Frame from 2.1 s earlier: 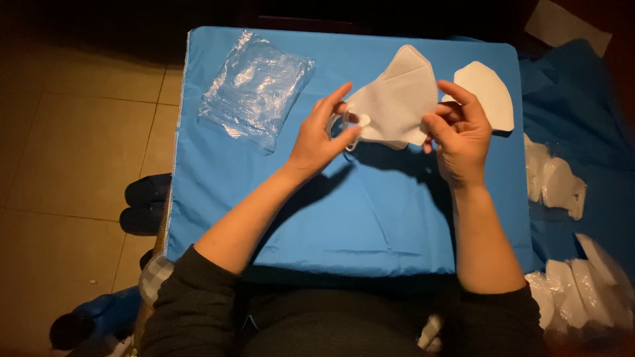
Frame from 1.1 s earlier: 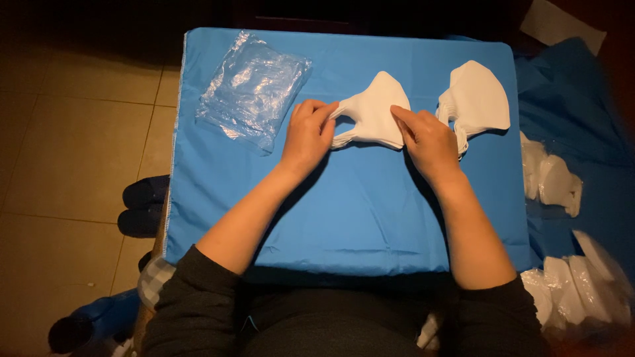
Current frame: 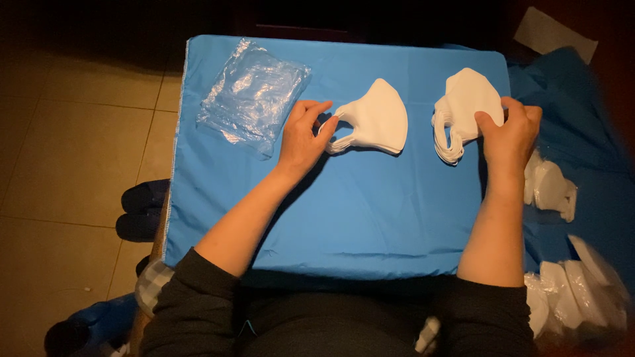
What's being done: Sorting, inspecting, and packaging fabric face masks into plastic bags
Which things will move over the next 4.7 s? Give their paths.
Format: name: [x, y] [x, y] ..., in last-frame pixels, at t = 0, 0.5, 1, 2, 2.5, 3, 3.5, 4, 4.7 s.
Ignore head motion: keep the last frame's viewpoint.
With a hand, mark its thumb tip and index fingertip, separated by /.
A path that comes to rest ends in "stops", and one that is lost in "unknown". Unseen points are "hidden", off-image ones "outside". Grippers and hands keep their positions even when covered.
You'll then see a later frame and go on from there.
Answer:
white fabric face mask: [471, 103] [471, 100] [453, 87] [378, 114] [377, 116] [378, 117] [378, 117] [378, 117] hidden
white fabric face mask: hidden hidden hidden [471, 104] [471, 104] [471, 104] [472, 103] [473, 100] [394, 104]
left hand: [333, 119]/[331, 103] [333, 119]/[331, 103] [339, 119]/[333, 90] [335, 122]/[337, 104] [330, 125]/[337, 110] [336, 118]/[331, 102] [334, 118]/[331, 103] [333, 118]/[331, 103] [354, 135]/[343, 90]
right hand: [479, 116]/[502, 100] [501, 110]/[504, 106] [478, 101]/[491, 98] [399, 127]/[398, 106] [398, 130]/[390, 119] [475, 107]/[490, 83] [475, 117]/[502, 98] [505, 106]/[507, 105] [423, 117]/[437, 94]

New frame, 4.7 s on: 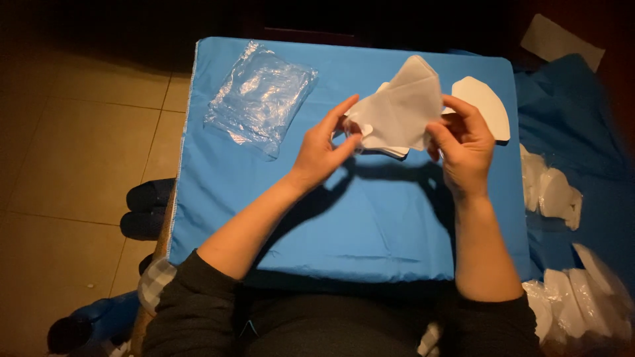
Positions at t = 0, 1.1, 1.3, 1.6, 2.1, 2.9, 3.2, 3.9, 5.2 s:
white fabric face mask: [401, 109] [384, 118] [383, 119] [382, 118] [384, 120] [384, 120] [384, 120] [384, 120] hidden
white fabric face mask: [482, 105] [482, 105] [482, 105] [482, 105] [482, 105] [476, 111] [475, 108] [485, 107] [385, 118]
left hand: [361, 138]/[351, 94] [344, 128]/[344, 110] [338, 131]/[345, 115] [333, 129]/[343, 115] [345, 125]/[338, 105] [340, 123]/[337, 105] [339, 123]/[337, 105] [339, 123]/[337, 105] [346, 125]/[344, 104]
right hand: [429, 121]/[444, 100] [405, 130]/[399, 116] [406, 131]/[395, 120] [406, 130]/[393, 121] [436, 118]/[435, 103] [490, 124]/[506, 110] [499, 121]/[506, 115] [516, 118]/[521, 98] [411, 134]/[399, 115]

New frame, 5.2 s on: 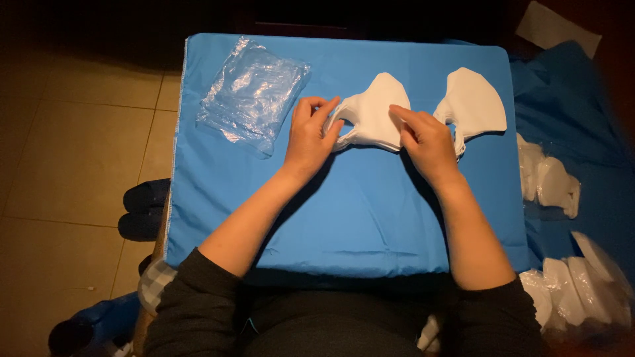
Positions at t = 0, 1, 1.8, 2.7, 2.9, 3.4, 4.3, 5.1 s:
white fabric face mask: [474, 103] [474, 103] [477, 94] [387, 102] [379, 109] stops
white fabric face mask: hidden hidden hidden [474, 103] [474, 103] [474, 103] [473, 102] [465, 85]
left hand: [339, 121]/[337, 98] [333, 115]/[332, 98] [332, 116]/[332, 100] [332, 110]/[331, 86] [333, 115]/[335, 97] [333, 122]/[339, 103] [335, 115]/[332, 96] [336, 114]/[332, 91]
right hand: [406, 128]/[393, 109] [475, 113]/[506, 86] [510, 100]/[510, 96] [412, 115]/[427, 83] [404, 119]/[408, 92] [402, 123]/[391, 113] [477, 116]/[515, 91] [494, 95]/[497, 92]

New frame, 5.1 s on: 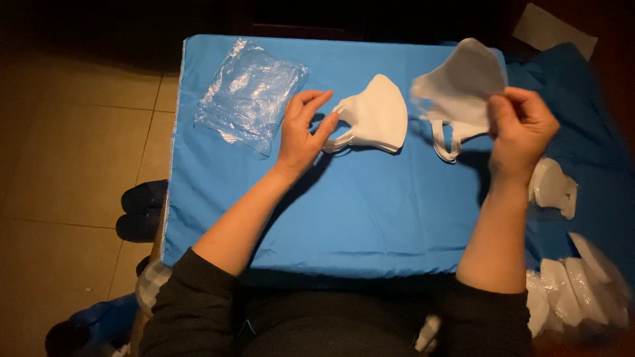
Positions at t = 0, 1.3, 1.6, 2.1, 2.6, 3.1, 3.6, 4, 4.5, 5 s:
white fabric face mask: [462, 87] [377, 113] [376, 113] [378, 113] [378, 113] [378, 113] hidden hidden hidden hidden
white fabric face mask: hidden [470, 102] [470, 102] [470, 102] [467, 104] [477, 90] [388, 106] [386, 103] [378, 111] [376, 112]
left hand: [335, 115]/[331, 93] [336, 124]/[336, 101] [328, 121]/[337, 105] [339, 120]/[331, 97] [334, 117]/[329, 98] [334, 117]/[328, 97] [353, 135]/[337, 85] [330, 112]/[329, 90] [334, 119]/[335, 100] [328, 121]/[334, 102]
right hand: [492, 97]/[495, 94] [400, 126]/[391, 113] [401, 125]/[390, 114] [446, 109]/[451, 90] [473, 116]/[501, 98] [507, 97]/[510, 97] [416, 116]/[427, 97] [414, 112]/[424, 86] [401, 119]/[403, 97] [399, 125]/[389, 115]

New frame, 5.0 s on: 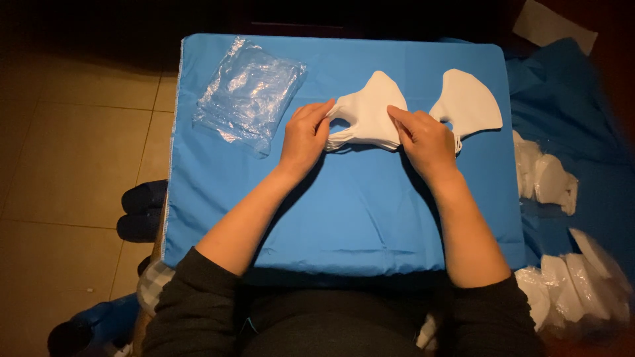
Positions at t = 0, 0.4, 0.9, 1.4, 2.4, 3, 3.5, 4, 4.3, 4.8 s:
white fabric face mask: [469, 103] [469, 103] [466, 103] [468, 96] [382, 102] [376, 110] stops
right hand: [398, 122]/[387, 112] [452, 103]/[460, 85] [470, 114]/[499, 96] [498, 100]/[501, 98] [408, 113]/[418, 84] [397, 123]/[390, 110] [402, 121]/[394, 109] [477, 114]/[507, 83] [474, 115]/[503, 83] [482, 112]/[489, 100]

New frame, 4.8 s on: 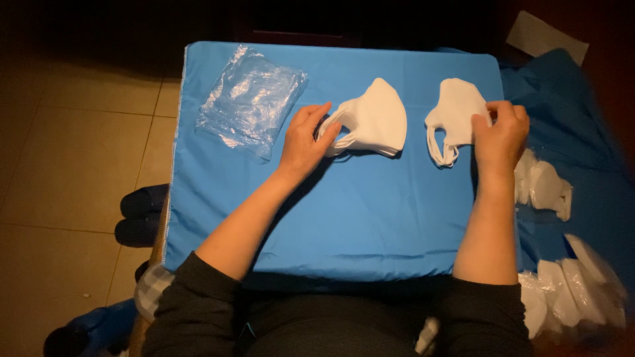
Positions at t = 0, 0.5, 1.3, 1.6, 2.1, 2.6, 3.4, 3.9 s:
white fabric face mask: [460, 111] [464, 97] [380, 110] [377, 114] stops
white fabric face mask: hidden hidden [462, 109] [462, 109] [462, 109] [462, 109] [459, 109] [444, 96]
left hand: [336, 125]/[330, 105] [336, 122]/[331, 99] [331, 114]/[333, 96] [337, 123]/[336, 100] [331, 128]/[337, 107] [338, 124]/[333, 103] [337, 125]/[332, 103] [340, 124]/[334, 93]
right hand: [480, 119]/[487, 107] [495, 99]/[500, 99] [408, 115]/[408, 93] [401, 119]/[393, 107] [401, 122]/[390, 114] [469, 118]/[495, 90] [477, 116]/[487, 104] [479, 103]/[480, 98]

